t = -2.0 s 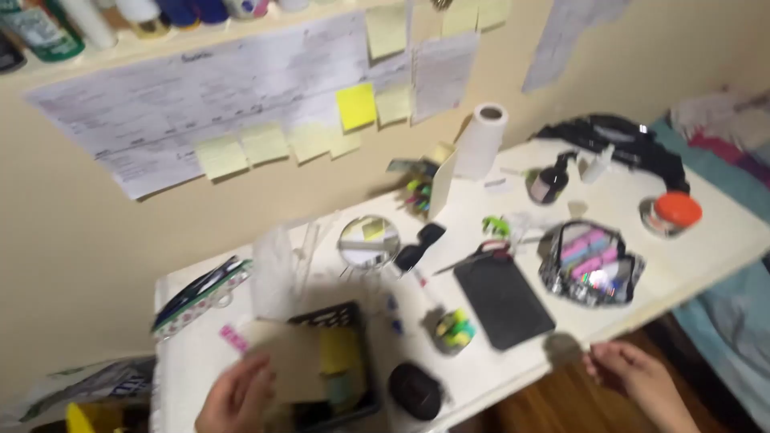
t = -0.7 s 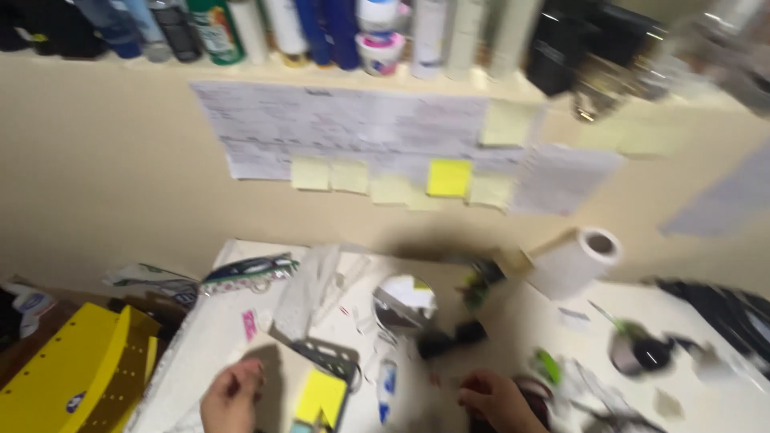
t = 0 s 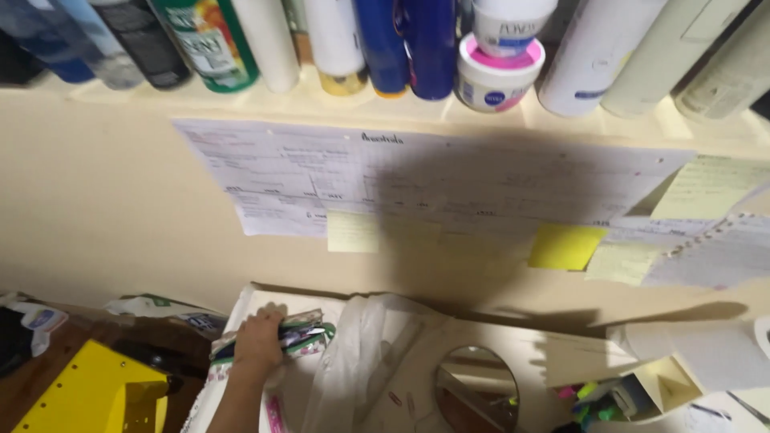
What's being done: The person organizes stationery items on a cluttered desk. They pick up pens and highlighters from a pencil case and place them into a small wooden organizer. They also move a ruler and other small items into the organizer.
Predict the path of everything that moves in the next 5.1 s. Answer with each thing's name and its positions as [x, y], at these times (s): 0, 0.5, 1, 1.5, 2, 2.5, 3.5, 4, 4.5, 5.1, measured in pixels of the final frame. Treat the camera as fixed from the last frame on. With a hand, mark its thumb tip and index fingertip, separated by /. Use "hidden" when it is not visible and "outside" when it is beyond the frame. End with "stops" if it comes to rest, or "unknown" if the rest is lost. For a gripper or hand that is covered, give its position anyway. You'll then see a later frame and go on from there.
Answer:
floral pencil case with green zipper: [277, 343] [404, 403] outside outside outside outside outside outside outside outside
left hand: [276, 346]/[282, 318] outside/[412, 369] outside outside outside outside outside unknown

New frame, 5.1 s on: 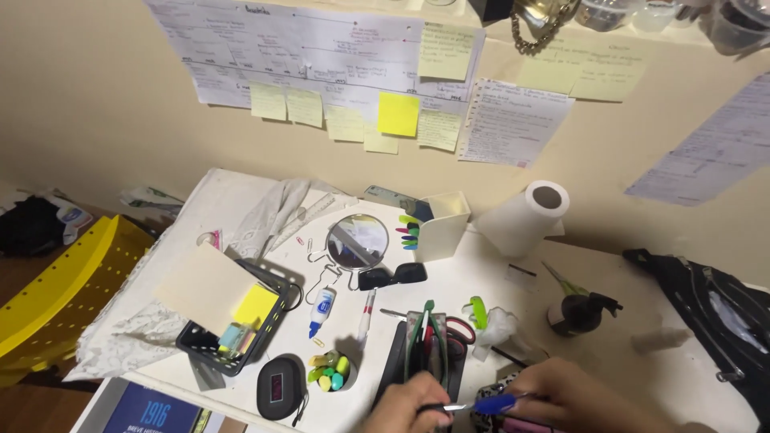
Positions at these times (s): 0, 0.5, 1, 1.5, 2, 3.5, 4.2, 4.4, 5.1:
floral pencil case with green zipper: [426, 355] [426, 355] [428, 364] [432, 364] [434, 367] [424, 375] stops
blue-capped pen: [479, 405] [477, 395] [457, 343] [459, 349] [445, 344] [457, 351] [458, 348] [464, 345] [431, 346]
left hand: [448, 416]/[445, 403] [418, 397]/[426, 389] [425, 386]/[425, 379] [420, 390]/[411, 380] [437, 383]/[412, 368] [417, 391]/[409, 361] [424, 393]/[404, 366] [419, 394]/[402, 366] [415, 375]/[390, 357]
right hand: [505, 406]/[538, 415] [485, 410]/[491, 408] [441, 380]/[460, 372] [445, 384]/[462, 376] [446, 373]/[459, 358] [443, 377]/[455, 360] [434, 384]/[448, 361] [440, 379]/[452, 363] [429, 379]/[444, 361]

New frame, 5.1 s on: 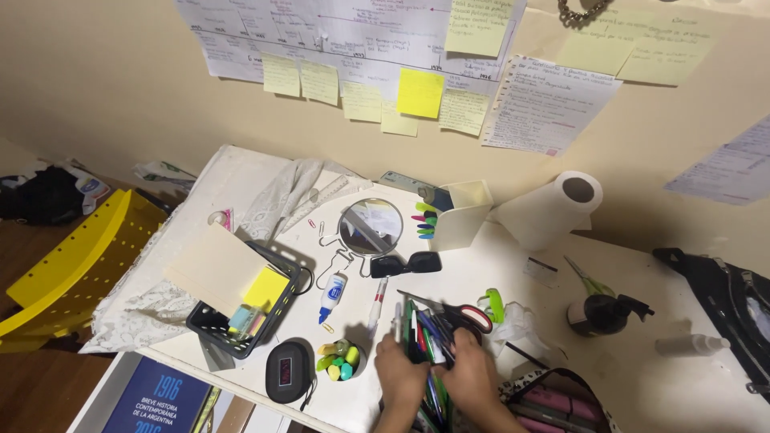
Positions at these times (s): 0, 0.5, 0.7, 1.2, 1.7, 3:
blue-capped pen: [443, 337] [465, 334] [472, 334] [442, 329] [463, 323] hidden
left hand: [425, 365]/[400, 345] [433, 358]/[436, 351] [429, 362]/[433, 356] [430, 372]/[416, 361] [430, 372]/[412, 368] [410, 361]/[408, 344]
right hand: [439, 370]/[455, 352] [459, 360]/[467, 341] [464, 361]/[468, 337] [451, 361]/[456, 347] [464, 365]/[470, 344] [410, 346]/[410, 313]

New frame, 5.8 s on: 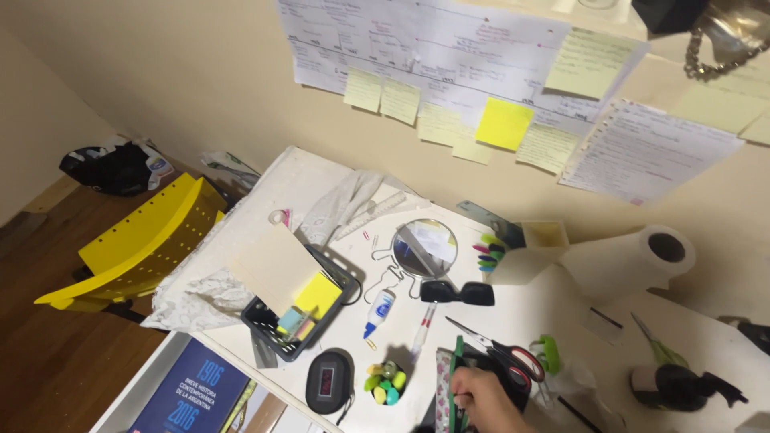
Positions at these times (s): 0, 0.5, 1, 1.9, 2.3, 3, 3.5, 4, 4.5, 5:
white and red pen: [423, 330] [423, 350] [432, 369] [447, 351] hidden hidden hidden hidden hidden hidden
cream desk organizer: [527, 253] [527, 253] [527, 253] [527, 253] [527, 253] [527, 253] [527, 253] [586, 252] [597, 264] [598, 270]
paper towel roll: [628, 260] [628, 260] [628, 260] [628, 260] [628, 260] [628, 260] [628, 260] [628, 260] [685, 266] [731, 284]
black sunglasses: [457, 292] [457, 292] [457, 292] [457, 292] [434, 292] [465, 296] stops
right hand: [464, 396]/[457, 396] [424, 352]/[425, 353] [439, 375]/[449, 353] [451, 356]/[460, 343] [454, 302]/[428, 293] [490, 362]/[475, 331] [551, 412]/[562, 401] [534, 356]/[539, 355] [615, 308]/[615, 310] [737, 333]/[725, 325]

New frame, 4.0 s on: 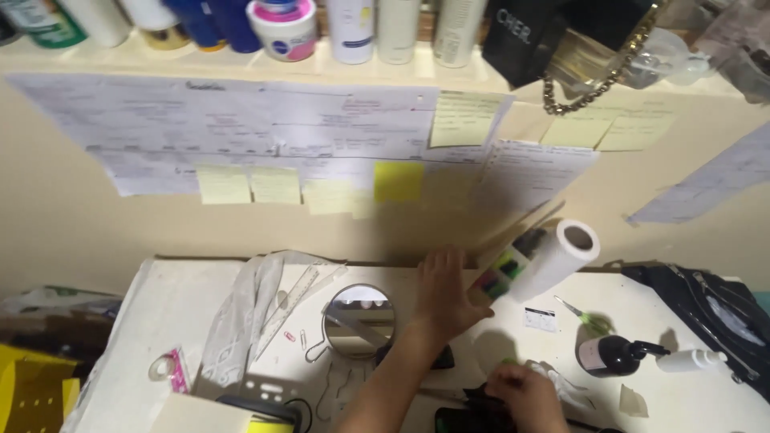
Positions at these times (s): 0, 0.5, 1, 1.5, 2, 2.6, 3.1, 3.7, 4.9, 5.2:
cream desk organizer: [503, 269] [508, 267] [511, 272] [488, 280] [482, 290] [480, 298] [484, 299] [431, 304] [442, 294] [452, 299]
paper towel roll: [556, 259] [574, 253] [605, 251] [597, 267] stops
small green scissors: [586, 318] [586, 318] [586, 318] [586, 318] [586, 318] [586, 318] [586, 318] [586, 318] [531, 292] [525, 305]
left hand: [486, 310]/[469, 260] [491, 298]/[491, 258] [499, 301]/[494, 270] [502, 308]/[473, 280] [505, 328]/[466, 306] [453, 280]/[509, 280] [458, 282]/[483, 251] [399, 297]/[411, 268] [425, 281]/[451, 264] [427, 285]/[452, 263]
right hand: [495, 378]/[499, 374] [538, 302]/[540, 304] [623, 283]/[613, 279] [628, 300]/[616, 302] [558, 357]/[554, 354] [481, 374]/[484, 375] [500, 350]/[499, 356] [483, 344]/[488, 366] [541, 306]/[530, 296] [513, 314]/[523, 295]

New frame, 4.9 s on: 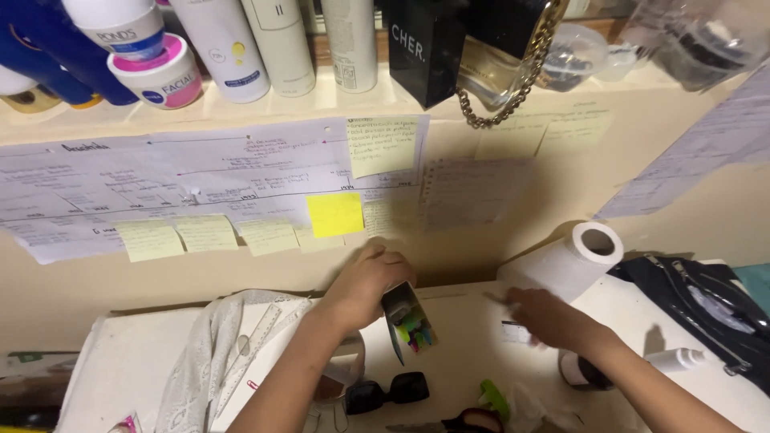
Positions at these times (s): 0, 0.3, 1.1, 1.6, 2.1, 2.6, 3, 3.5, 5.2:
cream desk organizer: [407, 318] [416, 322] [411, 312] [407, 300] [410, 303] [423, 306] [417, 290] stops
small green scissors: [505, 301] [482, 329] [413, 316] hidden hidden hidden hidden hidden hidden
left hand: [385, 306]/[410, 286] [386, 312]/[408, 286] [377, 309]/[405, 276] [390, 278]/[416, 279] [374, 290]/[428, 274] [381, 297]/[440, 267] [304, 389]/[312, 358] outside/[349, 420] outside
right hand: [515, 316]/[504, 305] [469, 342]/[476, 321] [476, 346]/[480, 337] [489, 377]/[492, 378] [448, 345]/[445, 333] outside/[468, 417] outside/[495, 429] [397, 409]/[391, 377] unknown

